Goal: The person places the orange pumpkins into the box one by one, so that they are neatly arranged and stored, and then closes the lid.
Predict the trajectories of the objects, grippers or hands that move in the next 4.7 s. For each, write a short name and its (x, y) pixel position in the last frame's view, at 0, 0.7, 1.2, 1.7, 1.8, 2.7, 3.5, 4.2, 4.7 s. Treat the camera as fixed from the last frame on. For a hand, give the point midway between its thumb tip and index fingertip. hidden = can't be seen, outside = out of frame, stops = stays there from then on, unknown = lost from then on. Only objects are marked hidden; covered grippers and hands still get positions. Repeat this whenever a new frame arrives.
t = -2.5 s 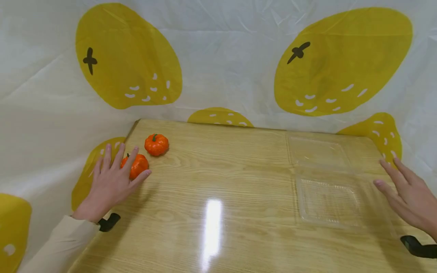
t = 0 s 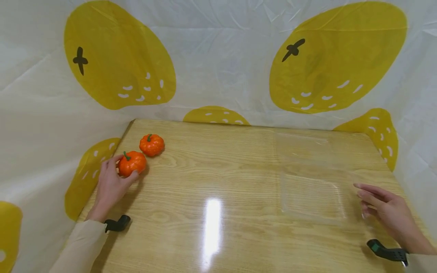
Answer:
small orange pumpkin: (132, 164) (144, 163) (155, 162) (165, 162) (167, 162) (193, 171) (217, 180) (228, 187) (232, 193)
clear plastic clamshell box: (309, 179) (292, 178) (276, 177) (263, 177) (260, 178) (236, 178) (227, 180) stops
left hand: (132, 164) (144, 164) (156, 163) (165, 164) (168, 164) (193, 173) (218, 181) (230, 188) (235, 194)
right hand: (363, 190) (343, 188) (325, 186) (310, 188) (308, 187) (279, 188) (267, 188) stops

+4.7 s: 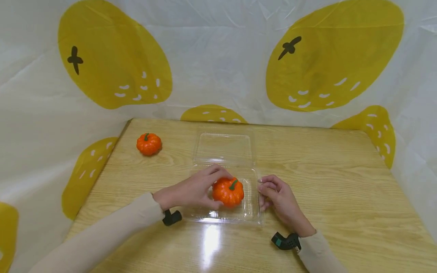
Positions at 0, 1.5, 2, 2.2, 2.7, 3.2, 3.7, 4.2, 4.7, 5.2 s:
small orange pumpkin: (228, 192) (237, 200) stops
left hand: (231, 193) (243, 199) (242, 193) (240, 190) (233, 180) (221, 167) (201, 156) (180, 145) (158, 137) (147, 138)

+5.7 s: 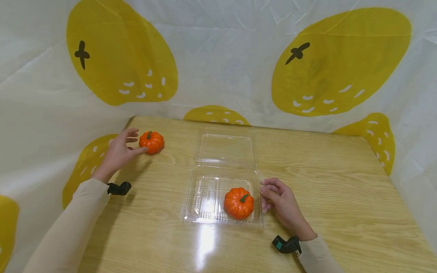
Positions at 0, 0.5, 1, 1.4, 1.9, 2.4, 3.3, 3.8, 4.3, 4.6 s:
small orange pumpkin: (152, 143) (152, 143) (152, 143) (153, 142) (153, 142) (153, 142) (156, 142) (163, 144) (173, 147) (177, 149)
left hand: (146, 139) (147, 140) (149, 141) (151, 141) (153, 141) (151, 140) (155, 141) (162, 143) (172, 146) (177, 148)

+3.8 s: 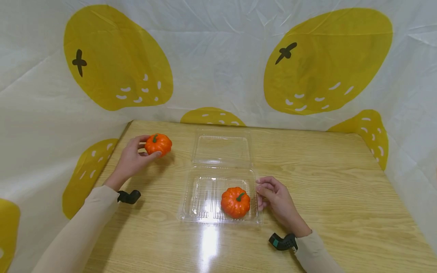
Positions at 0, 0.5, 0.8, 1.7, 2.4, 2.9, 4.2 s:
small orange pumpkin: (158, 145) (167, 147) (172, 149) (187, 158) (197, 168) (203, 175) (206, 191)
left hand: (158, 145) (168, 147) (173, 149) (188, 160) (199, 169) (205, 177) (209, 191)

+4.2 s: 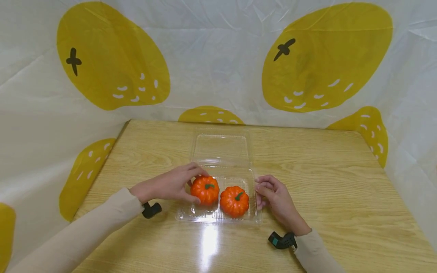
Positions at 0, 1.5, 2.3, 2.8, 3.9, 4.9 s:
left hand: (208, 191) (209, 196) (202, 181) (196, 164) (186, 146) (188, 143)

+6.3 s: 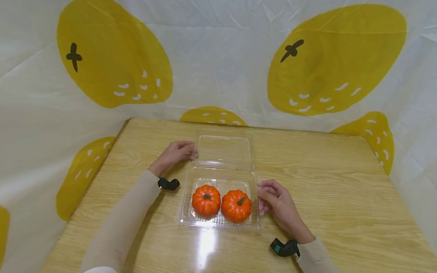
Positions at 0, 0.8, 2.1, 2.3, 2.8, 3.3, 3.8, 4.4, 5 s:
clear plastic clamshell box: (222, 181) (222, 180) (223, 173) (223, 173) (223, 172) (223, 174) (223, 179) (223, 184) (222, 188)
left hand: (197, 145) (197, 144) (198, 139) (197, 139) (196, 133) (192, 128) (192, 130) (192, 137) (194, 149)

